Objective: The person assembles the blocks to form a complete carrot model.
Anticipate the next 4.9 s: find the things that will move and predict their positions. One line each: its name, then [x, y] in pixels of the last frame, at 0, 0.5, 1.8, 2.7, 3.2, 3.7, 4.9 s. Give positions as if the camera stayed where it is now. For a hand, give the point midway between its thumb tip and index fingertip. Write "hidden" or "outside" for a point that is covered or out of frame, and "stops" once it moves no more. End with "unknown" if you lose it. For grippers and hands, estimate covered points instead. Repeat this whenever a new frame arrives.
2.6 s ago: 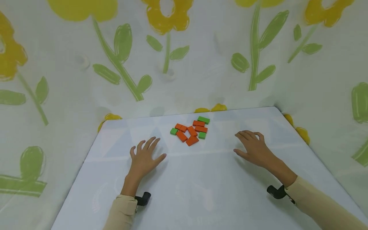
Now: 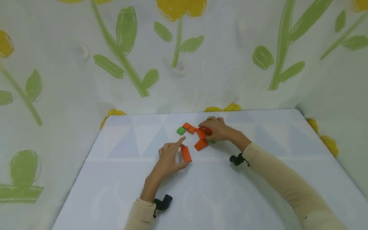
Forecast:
orange rectangular block: [186, 154] [184, 164] [185, 169] stops
orange rectangular block: [201, 133] [202, 131] [193, 167] stops
orange rectangular block: [208, 132] [208, 132] [208, 132] [208, 132] [208, 132] [212, 135] [210, 155]
left hand: [186, 150] [184, 161] [184, 173] stops
right hand: [200, 133] [201, 132] [192, 169] [200, 153] [214, 132] [210, 133] [208, 157]

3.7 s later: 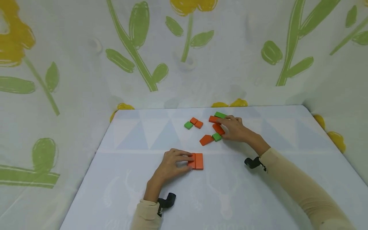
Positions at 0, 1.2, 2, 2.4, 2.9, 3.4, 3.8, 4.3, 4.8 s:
orange rectangular block: [219, 130] [218, 149] [207, 160] stops
small orange square block: [199, 125] [199, 125] [199, 125] [199, 125] [199, 125] [199, 125] [199, 124] [204, 133] [201, 156]
right hand: [217, 128] [216, 150] [205, 161] [205, 162] [210, 135] [199, 123] [198, 124] [203, 133] [201, 157]

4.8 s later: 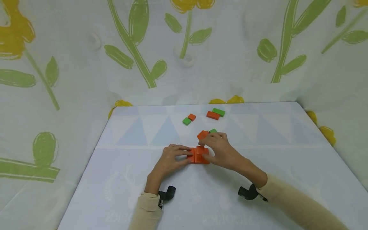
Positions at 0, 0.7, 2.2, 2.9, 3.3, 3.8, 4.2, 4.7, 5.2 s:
small orange square block: [200, 150] [195, 166] stops
small orange square block: [192, 117] [192, 117] [192, 117] [195, 115] [199, 124] [204, 147] [206, 164] stops
right hand: [200, 151] [195, 168] [193, 117] [195, 116] [200, 125] [207, 148] [208, 165] stops

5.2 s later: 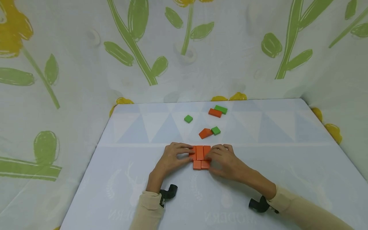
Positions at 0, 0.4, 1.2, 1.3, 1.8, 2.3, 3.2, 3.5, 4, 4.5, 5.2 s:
orange rectangular block: [215, 113] [215, 113] [214, 113] [214, 113] [216, 117] [215, 140] [202, 171] stops
right hand: [207, 164] [216, 132] [218, 115] [217, 115] [219, 119] [218, 142] [206, 173] [206, 175] [207, 170] [208, 134] [204, 130]

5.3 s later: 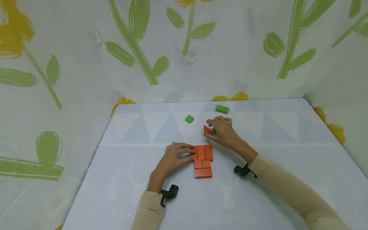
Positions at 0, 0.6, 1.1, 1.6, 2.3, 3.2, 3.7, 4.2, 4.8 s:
orange triangular block: [207, 131] [208, 135] [208, 161] [203, 179] stops
green rectangular block: [222, 109] [222, 109] [222, 109] [222, 109] [222, 109] [222, 109] [222, 110] [212, 117] [199, 140]
right hand: [204, 130] [204, 135] [204, 161] [200, 180] [201, 174] [225, 111] [225, 110] [216, 117] [203, 139]

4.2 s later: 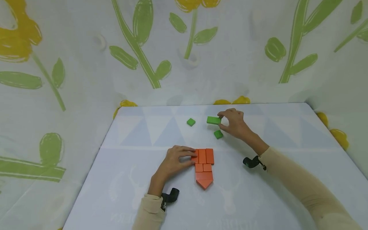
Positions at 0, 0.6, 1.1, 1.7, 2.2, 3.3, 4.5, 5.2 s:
green rectangular block: [214, 120] [201, 143] stops
small green square block: [191, 122] [191, 122] [191, 122] [191, 122] [191, 122] [190, 138] stops
right hand: [218, 121] [205, 142] [205, 144] [201, 130] [191, 121] [191, 137] [219, 132] [212, 136]

